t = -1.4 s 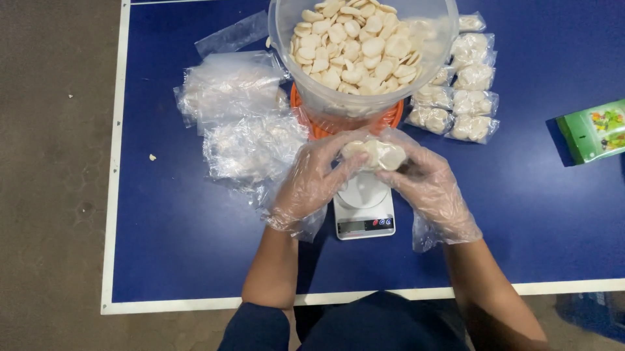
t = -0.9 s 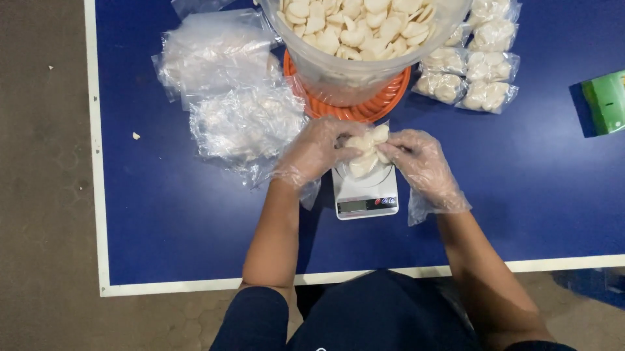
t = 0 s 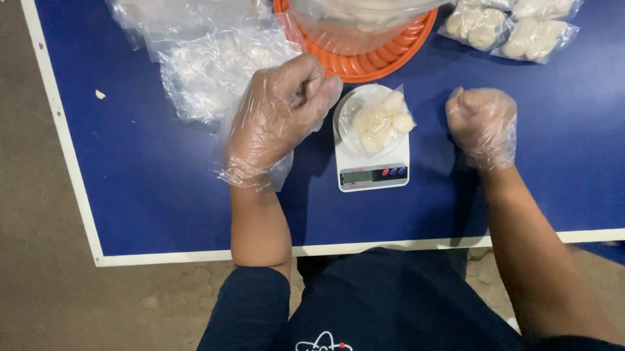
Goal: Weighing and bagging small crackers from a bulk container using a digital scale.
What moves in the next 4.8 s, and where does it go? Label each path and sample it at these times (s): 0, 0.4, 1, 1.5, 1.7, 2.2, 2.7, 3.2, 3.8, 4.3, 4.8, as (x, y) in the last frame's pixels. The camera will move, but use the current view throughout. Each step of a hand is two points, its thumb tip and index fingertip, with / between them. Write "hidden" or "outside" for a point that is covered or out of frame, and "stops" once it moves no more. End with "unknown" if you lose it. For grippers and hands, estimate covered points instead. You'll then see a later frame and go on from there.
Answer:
small clear plastic bag of crackers: (381, 121) (381, 121) (396, 118) (393, 119) (395, 119) (396, 78) (390, 114) (416, 139) (390, 131) (395, 147) (402, 135)
left hand: (335, 83)/(303, 104) (352, 93)/(325, 106) (394, 139)/(407, 74) (377, 124)/(408, 75) (388, 125)/(413, 77) (411, 103)/(365, 88) (399, 126)/(385, 96) (397, 130)/(411, 97) (380, 106)/(387, 92) (386, 119)/(394, 121) (389, 106)/(387, 94)
right hand: (461, 89)/(471, 121) (469, 85)/(478, 122) (468, 83)/(480, 120) (464, 82)/(468, 113) (459, 87)/(464, 115) (448, 95)/(467, 123) (439, 107)/(435, 92) (441, 109)/(452, 85) (422, 119)/(428, 104) (390, 132)/(398, 120) (374, 134)/(383, 116)

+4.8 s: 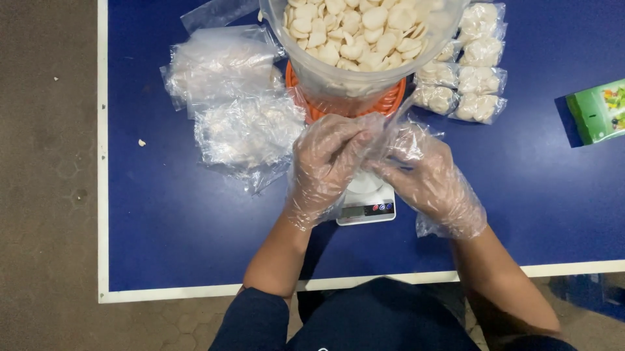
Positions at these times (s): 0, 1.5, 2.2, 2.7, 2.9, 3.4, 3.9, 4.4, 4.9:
small clear plastic bag of crackers: (383, 154) (375, 129) (374, 133) (379, 149) (373, 138) (358, 143) (362, 143) (377, 154) (406, 151)
left hand: (372, 133)/(371, 127) (372, 135)/(376, 119) (374, 139)/(375, 126) (375, 172)/(378, 152) (379, 155)/(376, 132) (380, 165)/(377, 120) (372, 146)/(374, 124) (385, 174)/(387, 139) (404, 164)/(405, 142)
right hand: (364, 159)/(370, 147) (381, 133)/(381, 113) (378, 151)/(381, 102) (391, 145)/(382, 128) (385, 158)/(376, 126) (378, 155)/(373, 136) (363, 154)/(365, 122) (385, 163)/(386, 136) (410, 166)/(421, 146)

